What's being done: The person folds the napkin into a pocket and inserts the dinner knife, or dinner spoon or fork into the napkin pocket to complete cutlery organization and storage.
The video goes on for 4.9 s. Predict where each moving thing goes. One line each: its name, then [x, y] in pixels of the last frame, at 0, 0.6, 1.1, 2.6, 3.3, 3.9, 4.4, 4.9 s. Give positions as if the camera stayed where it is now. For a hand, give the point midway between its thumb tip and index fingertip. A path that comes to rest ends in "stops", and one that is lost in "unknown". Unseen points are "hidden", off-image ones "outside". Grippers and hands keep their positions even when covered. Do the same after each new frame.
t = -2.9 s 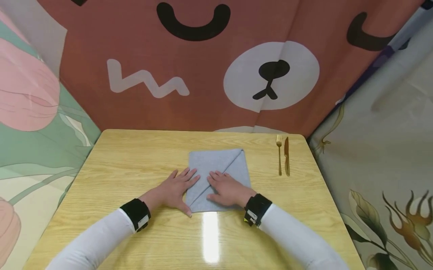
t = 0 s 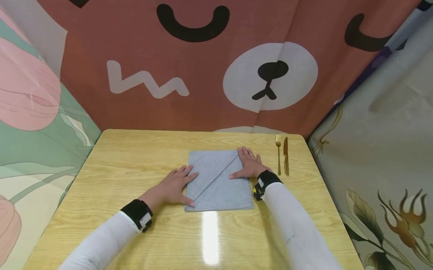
left hand: [198, 188] [199, 177] [189, 150] [196, 155] [194, 156] [195, 152] [191, 151] [187, 150]
right hand: [236, 161] [237, 157] [212, 162] [187, 207] [191, 207] [187, 205] [180, 205] [181, 201]

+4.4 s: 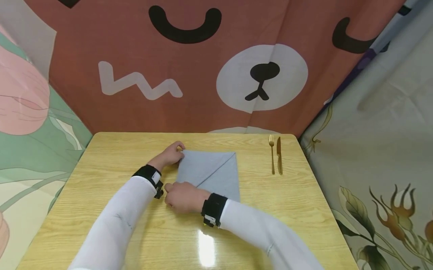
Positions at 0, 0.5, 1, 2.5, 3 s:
gray-blue cloth napkin: [208, 178] [205, 178] [204, 179] [153, 178] hidden
left hand: [185, 152] [182, 152] [185, 151] [146, 134] unknown
right hand: [175, 206] [176, 203] [173, 201] [133, 195] unknown

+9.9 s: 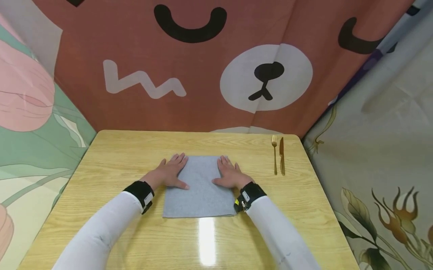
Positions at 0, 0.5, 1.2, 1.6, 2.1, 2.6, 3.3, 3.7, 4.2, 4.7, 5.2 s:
gray-blue cloth napkin: [200, 185] [200, 185] [200, 185] [200, 186] [204, 186] [207, 187] [209, 187] [211, 184] [211, 180] stops
right hand: [217, 169] [214, 174] [214, 219] [216, 222] [228, 211] [237, 199] [238, 185] [236, 174] [231, 165] [229, 164] [232, 171]

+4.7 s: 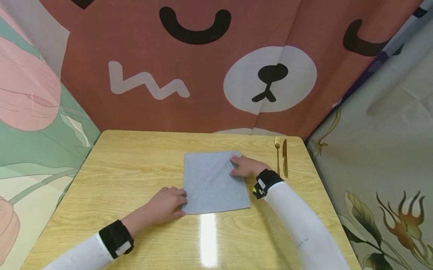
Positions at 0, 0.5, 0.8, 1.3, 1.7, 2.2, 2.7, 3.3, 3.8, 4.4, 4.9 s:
left hand: [188, 210] [189, 209] [189, 209] [189, 209] [189, 209] [192, 210] [226, 212] [246, 208] stops
right hand: [232, 165] [235, 173] [238, 183] [245, 200] [246, 203] [247, 207] [247, 208] [248, 207] [248, 209] [252, 211] [249, 207]

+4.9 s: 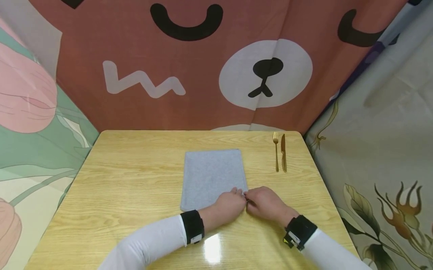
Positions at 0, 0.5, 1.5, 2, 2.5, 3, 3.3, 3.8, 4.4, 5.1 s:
left hand: [243, 201] [241, 203] [204, 202] [190, 204] [187, 204] [185, 206] [185, 206] [184, 201] [186, 181] [188, 174]
right hand: [248, 202] [248, 204] [250, 204] [250, 204] [249, 206] [248, 206] [248, 205] [249, 192] [246, 175] [244, 170]

